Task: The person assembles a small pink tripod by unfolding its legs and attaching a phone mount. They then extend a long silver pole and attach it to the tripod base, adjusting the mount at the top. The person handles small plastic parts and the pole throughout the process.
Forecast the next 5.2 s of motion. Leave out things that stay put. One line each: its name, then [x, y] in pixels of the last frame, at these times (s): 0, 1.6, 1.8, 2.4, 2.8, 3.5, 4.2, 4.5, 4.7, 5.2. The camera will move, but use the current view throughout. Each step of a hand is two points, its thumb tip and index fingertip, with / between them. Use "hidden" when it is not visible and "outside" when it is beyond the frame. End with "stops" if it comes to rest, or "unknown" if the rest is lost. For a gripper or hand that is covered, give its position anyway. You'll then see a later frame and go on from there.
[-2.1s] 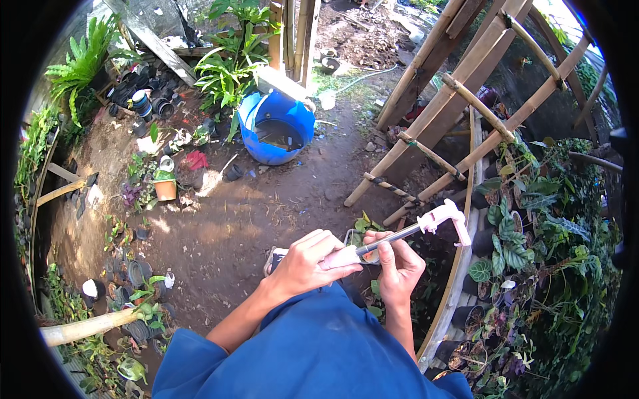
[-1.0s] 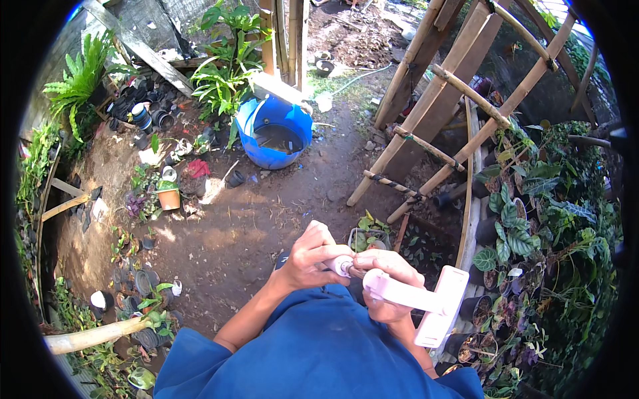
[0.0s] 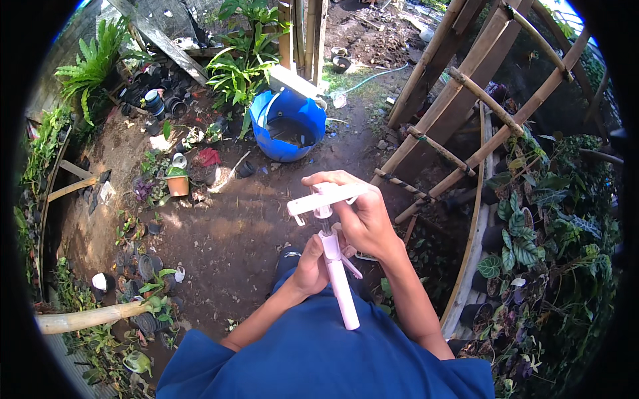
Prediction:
pink selfie stick tripod: [332, 249] [402, 275] [397, 267] [398, 266] [401, 271] [413, 276] [407, 275] [405, 277] [408, 279] [415, 290]
small pink remote: hidden [361, 225] [348, 220] [344, 219] [351, 229] [355, 243] [344, 244] [360, 251] [373, 255] hidden
left hand: [312, 235]/[346, 235] [367, 223]/[389, 213] [353, 213]/[372, 203] [339, 199]/[365, 216] [340, 200]/[372, 224] [348, 210]/[378, 234] [342, 217]/[349, 249] [365, 229]/[367, 252] [380, 238]/[385, 254] [403, 291]/[396, 309]
right hand: [340, 203]/[314, 181] [420, 253]/[415, 245] [415, 241]/[411, 230] [416, 239]/[412, 229] [420, 245]/[415, 236] [437, 248]/[433, 238] [431, 247]/[423, 229] [427, 248]/[414, 229] [430, 250]/[416, 229] [442, 271]/[440, 260]

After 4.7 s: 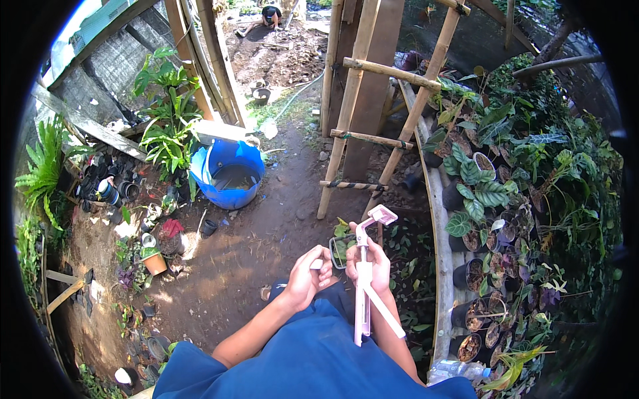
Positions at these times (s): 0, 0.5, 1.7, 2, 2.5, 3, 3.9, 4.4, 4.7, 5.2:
pink selfie stick tripod: [364, 273] [380, 280] [362, 253] [358, 242] [353, 239] [349, 227] [345, 212] [347, 214] [344, 220] [339, 235]
left hand: [317, 246]/[328, 259] [366, 286]/[367, 305] [348, 274]/[354, 286] [341, 272]/[342, 299] [324, 256]/[324, 287] [323, 253]/[316, 281] [334, 262]/[338, 281] [316, 246]/[330, 273] [332, 262]/[335, 284] [324, 253]/[328, 270]
right hand: [373, 238]/[352, 224] [399, 252]/[395, 242] [364, 270]/[350, 255] [356, 256]/[349, 242] [347, 246]/[350, 241] [340, 238]/[350, 230] [342, 233]/[338, 222] [356, 234]/[336, 226] [350, 235]/[332, 229] [345, 241]/[329, 242]

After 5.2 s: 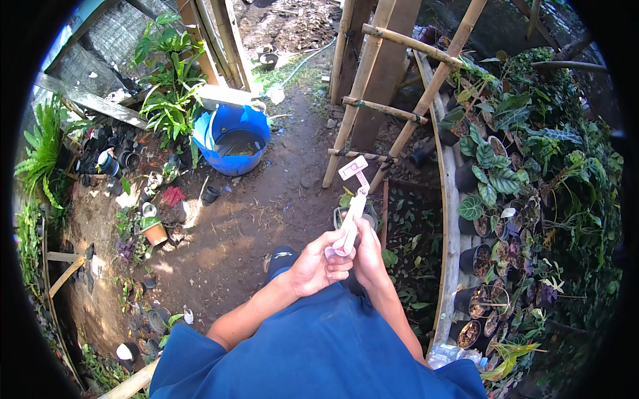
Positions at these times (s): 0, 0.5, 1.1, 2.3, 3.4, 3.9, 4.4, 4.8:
pink selfie stick tripod: [354, 210] [351, 217] [344, 197] [368, 214] [332, 251] [335, 239] [324, 244] [320, 251]
left hand: [339, 229]/[343, 248] [342, 233]/[341, 251] [351, 256]/[351, 260] [335, 243]/[321, 231] [334, 267]/[335, 244] [335, 257]/[335, 235] [325, 253]/[319, 228] [329, 266]/[317, 232]
right hand: [360, 216]/[342, 217] [355, 222]/[340, 221] [341, 243]/[334, 230] [344, 232]/[336, 215] [336, 235]/[315, 240] [343, 230]/[324, 234] [334, 239]/[321, 248] [319, 263]/[328, 236]

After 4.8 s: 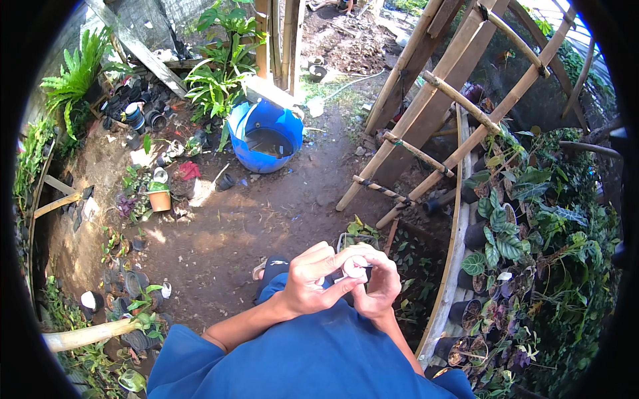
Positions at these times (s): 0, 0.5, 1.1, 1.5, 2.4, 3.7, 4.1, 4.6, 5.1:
pink selfie stick tripod: [354, 267] [373, 288] [361, 292] [351, 284] [351, 293] [356, 280] [348, 276] [350, 277] [347, 281]
left hand: [360, 282]/[360, 250] [374, 301]/[384, 266] [361, 304]/[373, 273] [342, 292]/[350, 262] [344, 304]/[350, 275] [359, 294]/[374, 265] [349, 267]/[352, 241] [357, 302]/[368, 263] [357, 311]/[370, 281]
right hand: [348, 278]/[364, 256] [370, 300]/[360, 272] [353, 301]/[354, 275] [338, 291]/[348, 265] [337, 300]/[346, 272] [356, 289]/[368, 281] [343, 304]/[374, 286] [350, 294]/[364, 283] [342, 295]/[366, 278]

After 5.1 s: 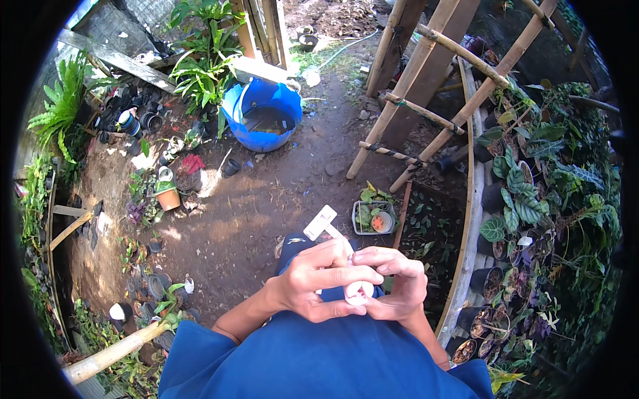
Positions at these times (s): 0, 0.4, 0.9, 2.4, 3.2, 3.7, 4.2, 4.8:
pink selfie stick tripod: [350, 277] [349, 275] [350, 276] [321, 247] [388, 260] [390, 213] [357, 204] [320, 196]
left hand: [363, 309]/[375, 277] [361, 307]/[375, 273] [362, 299]/[371, 267] [288, 233]/[298, 213] [369, 257]/[375, 236] [390, 231]/[386, 228] [359, 218]/[361, 224] [333, 210]/[333, 204]
right hand: [347, 292]/[371, 272] [342, 290]/[357, 265] [346, 288]/[358, 263] [321, 267]/[324, 236] [386, 253]/[380, 245] [382, 233]/[378, 227] [342, 229]/[347, 216] [360, 211]/[364, 203]

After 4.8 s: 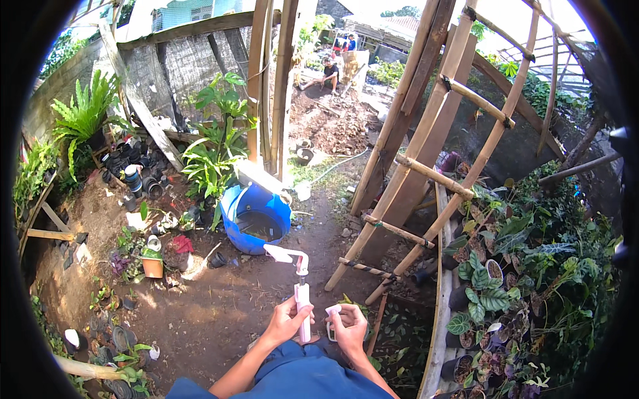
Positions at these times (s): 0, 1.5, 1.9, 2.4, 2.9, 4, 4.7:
pink selfie stick tripod: [302, 296] [342, 311] [329, 313] [340, 317] [340, 313] [315, 314] [317, 319]
small pink remote: [333, 309] [350, 312] [335, 309] hidden hidden hidden hidden
left hand: [311, 309]/[311, 304] [337, 325]/[335, 312] [328, 318]/[327, 317] [339, 320]/[337, 322] [339, 320]/[332, 317] [312, 320]/[312, 324] [316, 325]/[312, 323]
right hand: [333, 312]/[337, 306] [348, 319]/[354, 309] [333, 314]/[340, 304] [347, 313]/[352, 309] [348, 311]/[352, 311] [317, 318]/[322, 314] [322, 326]/[326, 312]

